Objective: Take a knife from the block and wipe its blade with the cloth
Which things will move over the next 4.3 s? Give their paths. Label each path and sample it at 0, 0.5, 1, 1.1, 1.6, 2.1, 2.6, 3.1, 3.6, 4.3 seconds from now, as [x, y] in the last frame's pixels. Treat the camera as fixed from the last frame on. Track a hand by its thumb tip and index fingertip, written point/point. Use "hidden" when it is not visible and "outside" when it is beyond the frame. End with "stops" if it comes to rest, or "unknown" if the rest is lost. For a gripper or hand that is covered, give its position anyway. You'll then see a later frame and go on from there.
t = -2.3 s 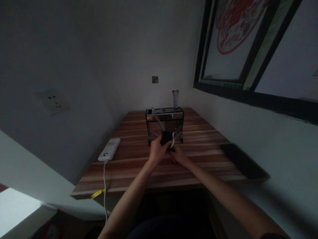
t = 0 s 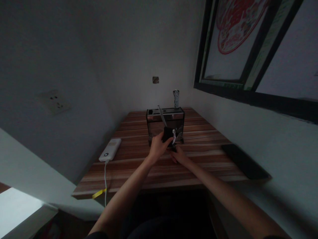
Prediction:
long knife with dark handle: [165, 125] [165, 128] [163, 129] [161, 128] [163, 135] [162, 131] [163, 131] [169, 127] [166, 128] [160, 134]
black cloth with white trim: [169, 136] [170, 140] [167, 138] [166, 137] [157, 125] [151, 111] [157, 120] [172, 137] [170, 140] [159, 132]
left hand: [172, 138]/[169, 136] [173, 143]/[170, 137] [171, 140]/[168, 137] [169, 139]/[167, 136] [160, 125]/[157, 125] [153, 112]/[151, 110] [161, 121]/[158, 119] [174, 140]/[172, 136] [173, 143]/[170, 137] [161, 133]/[159, 132]

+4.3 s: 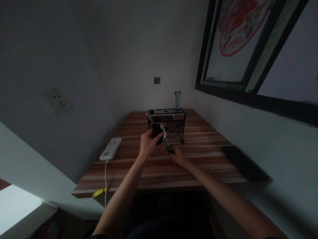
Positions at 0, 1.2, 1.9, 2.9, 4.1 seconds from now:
black cloth with white trim: [160, 133] [156, 121] [169, 143] [166, 142] [149, 112]
left hand: [162, 134]/[160, 133] [160, 122]/[158, 121] [171, 145]/[169, 141] [169, 143]/[166, 139] [153, 113]/[150, 110]

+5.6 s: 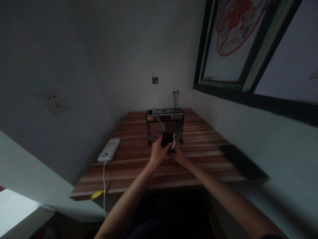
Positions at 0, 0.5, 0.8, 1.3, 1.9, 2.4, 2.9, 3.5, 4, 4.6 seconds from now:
black cloth with white trim: [168, 141] [167, 142] [166, 140] [151, 122] [145, 113] [159, 130] [167, 141] [165, 140] [148, 118] [145, 112]
left hand: [171, 143]/[168, 136] [170, 144]/[167, 138] [169, 142]/[166, 138] [156, 123]/[153, 119] [148, 114]/[146, 112] [163, 130]/[161, 128] [170, 143]/[167, 139] [168, 141]/[165, 140] [151, 119]/[150, 118] [148, 113]/[147, 113]

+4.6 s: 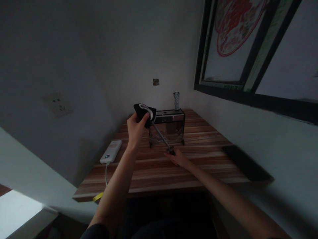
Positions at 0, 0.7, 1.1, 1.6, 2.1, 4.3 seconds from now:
black cloth with white trim: [146, 114] [156, 127] [169, 143] [167, 144] [154, 128] [147, 128]
left hand: [148, 114]/[147, 115] [160, 128]/[158, 127] [171, 145]/[168, 141] [170, 144]/[167, 141] [158, 128]/[155, 126] [147, 127]/[148, 126]

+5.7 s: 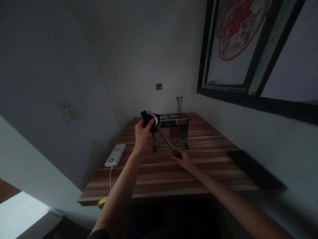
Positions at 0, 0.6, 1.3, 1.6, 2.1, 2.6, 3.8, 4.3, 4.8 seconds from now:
black cloth with white trim: [151, 120] [168, 137] [174, 148] [172, 146] [163, 136] [152, 119] [152, 121] [163, 130] [175, 147]
left hand: [153, 120]/[153, 121] [171, 137]/[169, 135] [176, 149]/[174, 145] [174, 148]/[172, 143] [166, 136]/[164, 133] [155, 119]/[153, 118] [155, 121]/[154, 120] [165, 131]/[164, 129] [176, 148]/[174, 143]

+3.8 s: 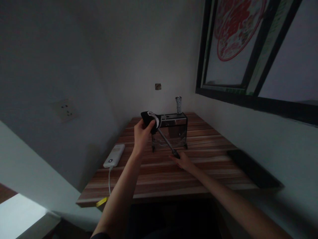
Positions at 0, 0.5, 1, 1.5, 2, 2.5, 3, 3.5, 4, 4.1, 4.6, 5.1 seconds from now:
black cloth with white trim: [151, 121] [162, 131] [174, 147] [172, 147] [167, 142] [155, 124] [151, 118] [150, 120] [161, 131] [165, 134] [172, 145] [172, 147]
left hand: [154, 121]/[153, 120] [165, 131]/[163, 129] [176, 148]/[174, 143] [174, 149]/[173, 144] [169, 142]/[168, 137] [159, 124]/[157, 121] [154, 118]/[153, 117] [153, 120]/[153, 119] [164, 131]/[162, 129] [167, 134]/[165, 132] [174, 146]/[172, 142] [175, 149]/[172, 144]

